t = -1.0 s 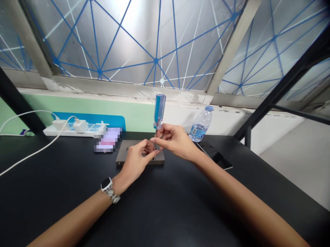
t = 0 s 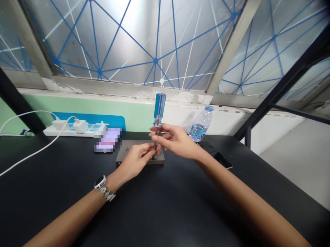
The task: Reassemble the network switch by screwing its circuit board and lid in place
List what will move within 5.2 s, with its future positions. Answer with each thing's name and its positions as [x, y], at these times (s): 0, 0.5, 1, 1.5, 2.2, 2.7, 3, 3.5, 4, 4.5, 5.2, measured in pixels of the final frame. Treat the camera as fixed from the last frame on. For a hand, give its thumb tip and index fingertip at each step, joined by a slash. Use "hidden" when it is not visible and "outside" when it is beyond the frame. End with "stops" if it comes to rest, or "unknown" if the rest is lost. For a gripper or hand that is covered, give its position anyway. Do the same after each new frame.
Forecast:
blue-handled screwdriver: [157, 124] [158, 125] [157, 125] [154, 124] [159, 125] [158, 125] [159, 125] [158, 124] [157, 124] [157, 124] [168, 118]
left hand: [157, 151]/[160, 152] [159, 149]/[154, 150] [159, 150]/[160, 150] [157, 150]/[159, 152] [159, 152]/[154, 151] [158, 152]/[160, 149] [159, 152]/[153, 154] [157, 151]/[160, 153] [156, 152]/[157, 155] [156, 152]/[157, 153] [144, 159]/[153, 158]
right hand: [152, 139]/[152, 134] [151, 140]/[159, 139] [153, 142]/[153, 141] [154, 140]/[149, 137] [151, 141]/[157, 141] [155, 141]/[152, 140] [151, 141]/[159, 142] [155, 143]/[153, 142] [153, 142]/[152, 139] [152, 142]/[156, 140] [157, 132]/[164, 132]

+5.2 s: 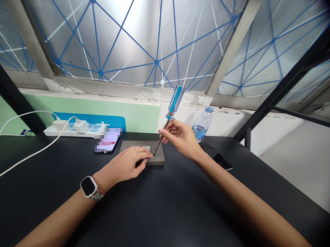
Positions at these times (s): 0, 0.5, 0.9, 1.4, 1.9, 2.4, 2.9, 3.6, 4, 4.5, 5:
blue-handled screwdriver: [169, 119] [185, 131] [189, 139] [188, 142] [184, 133] [162, 118] stops
network switch base with circuit board: [141, 152] [141, 153] [142, 153] [144, 155] [147, 163] [145, 165] stops
small black screw: [154, 155] [160, 161] [165, 168] [163, 173] [166, 167] hidden hidden hidden hidden hidden hidden
left hand: [144, 160]/[153, 159] [143, 165]/[155, 163] [147, 164]/[157, 160] [161, 159]/[158, 142] [150, 151]/[146, 145] [146, 153]/[154, 148] [146, 154]/[154, 149] [154, 146]/[159, 142] [162, 142]/[162, 146] [159, 142]/[163, 144] [160, 141]/[160, 142]
right hand: [158, 133]/[165, 134] [176, 137]/[179, 141] [183, 140]/[183, 145] [182, 143]/[181, 148] [176, 137]/[179, 140] [158, 124]/[158, 126] [160, 125]/[160, 127] [158, 126]/[157, 126] [159, 127]/[155, 124] [159, 128]/[154, 126] [158, 130]/[159, 133]

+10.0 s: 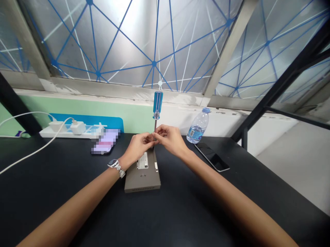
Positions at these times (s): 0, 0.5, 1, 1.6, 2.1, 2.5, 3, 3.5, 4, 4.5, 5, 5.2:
blue-handled screwdriver: [156, 119] [158, 117] [182, 133] [181, 147] [189, 144] [185, 144] [178, 153] [177, 164] stops
network switch base with circuit board: [143, 167] [143, 167] [143, 167] [143, 167] [143, 167] [143, 167] [146, 165] [147, 165] [146, 162] [155, 145] [135, 172] [138, 168]
gray metal switch lid: hidden hidden hidden hidden hidden hidden hidden hidden hidden [153, 126] [154, 170] [156, 164]
left hand: [157, 142]/[154, 143] [154, 142]/[155, 143] [142, 153]/[145, 153] [144, 161]/[146, 163] [119, 153]/[119, 157] [116, 156]/[116, 161] [145, 163]/[147, 153] [138, 158]/[136, 146] [142, 157]/[137, 142] [124, 138]/[132, 132] [146, 163]/[150, 154] [148, 161]/[148, 151]
right hand: [154, 135]/[155, 136] [157, 133]/[154, 131] [166, 141]/[174, 139] [167, 152]/[176, 150] [175, 147]/[183, 146] [174, 147]/[180, 146] [172, 151]/[178, 156] [176, 160]/[178, 161] [153, 166]/[152, 151] [166, 162]/[164, 148] [171, 157]/[168, 140] [168, 152]/[164, 150]

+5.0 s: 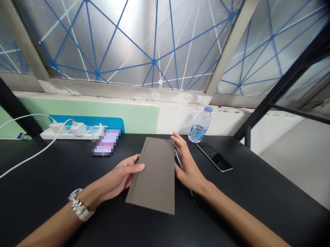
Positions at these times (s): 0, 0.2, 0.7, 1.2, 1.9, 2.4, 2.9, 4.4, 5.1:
blue-handled screwdriver: [180, 163] [180, 163] [180, 163] [180, 163] [180, 163] [181, 167] [163, 128] [152, 130] [150, 130]
network switch base with circuit board: [136, 174] [139, 170] [152, 169] [153, 177] [149, 177] [150, 178] [146, 182] stops
gray metal switch lid: [155, 172] [157, 166] hidden [144, 129] [143, 139] stops
left hand: [147, 165]/[151, 155] [150, 163]/[149, 152] [146, 156]/[144, 151] [147, 165]/[139, 149] [141, 162]/[137, 152] [156, 150]/[157, 148] [147, 151]/[154, 149] [153, 146]/[157, 147] [153, 146]/[156, 148]
right hand: [172, 158]/[170, 140] [170, 153]/[166, 151] [185, 143]/[182, 145] [154, 134]/[151, 132] [159, 139]/[160, 135] [170, 156]/[178, 159] [163, 119]/[165, 121] [148, 124]/[158, 126] [149, 124]/[155, 128]

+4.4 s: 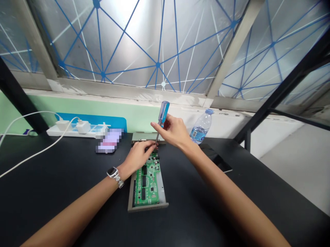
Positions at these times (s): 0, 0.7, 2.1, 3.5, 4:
right hand: [152, 124]/[161, 126] [153, 124]/[158, 128] [154, 125]/[156, 126] [150, 134]/[150, 137] [152, 133]/[158, 135]

